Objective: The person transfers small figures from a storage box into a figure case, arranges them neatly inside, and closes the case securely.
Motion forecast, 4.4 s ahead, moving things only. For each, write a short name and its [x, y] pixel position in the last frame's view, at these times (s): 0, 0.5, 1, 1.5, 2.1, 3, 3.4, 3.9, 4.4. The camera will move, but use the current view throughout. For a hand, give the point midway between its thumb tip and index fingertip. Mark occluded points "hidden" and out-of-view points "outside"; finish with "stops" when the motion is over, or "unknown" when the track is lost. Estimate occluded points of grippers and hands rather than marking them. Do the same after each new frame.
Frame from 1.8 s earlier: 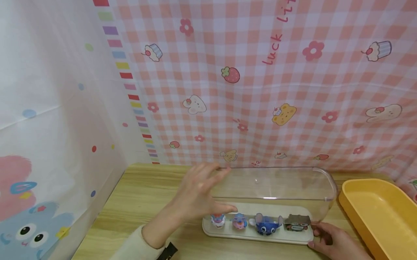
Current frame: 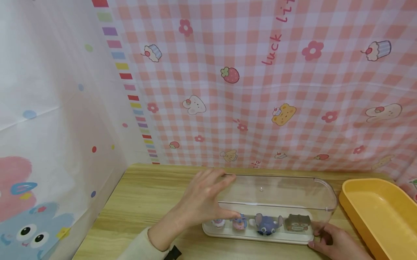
clear plastic case lid: [272, 203] [272, 204] [272, 205] [271, 207] [270, 208] [268, 211] stops

